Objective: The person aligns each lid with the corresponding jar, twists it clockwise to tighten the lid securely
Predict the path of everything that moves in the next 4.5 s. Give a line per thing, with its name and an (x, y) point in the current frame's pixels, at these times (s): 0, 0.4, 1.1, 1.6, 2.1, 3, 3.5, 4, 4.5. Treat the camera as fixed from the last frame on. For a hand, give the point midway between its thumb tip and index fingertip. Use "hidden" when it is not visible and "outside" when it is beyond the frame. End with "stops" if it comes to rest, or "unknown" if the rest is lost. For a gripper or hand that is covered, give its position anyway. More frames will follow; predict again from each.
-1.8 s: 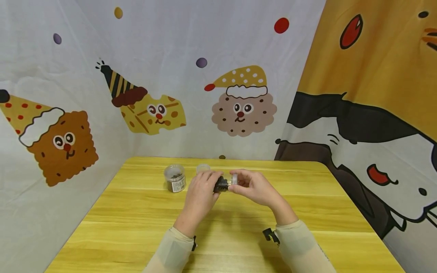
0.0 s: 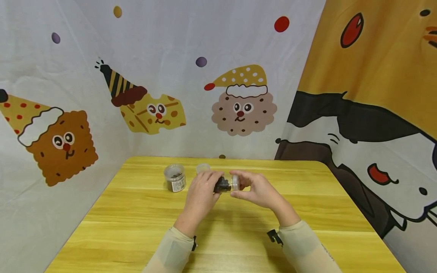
left hand: (223, 184) (223, 184) (223, 186) (224, 185) (223, 181) (223, 181) (225, 185) (232, 189) (235, 184)
right hand: (231, 184) (231, 185) (231, 183) (233, 180) (233, 178) (234, 175) (239, 183) (246, 190) (251, 191)

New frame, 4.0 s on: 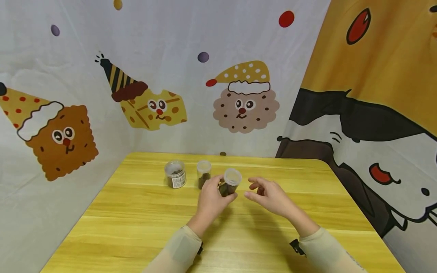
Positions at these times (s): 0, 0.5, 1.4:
clear jar with dark contents: (229, 186) (231, 182) (234, 178)
left hand: (233, 186) (236, 182) (237, 179)

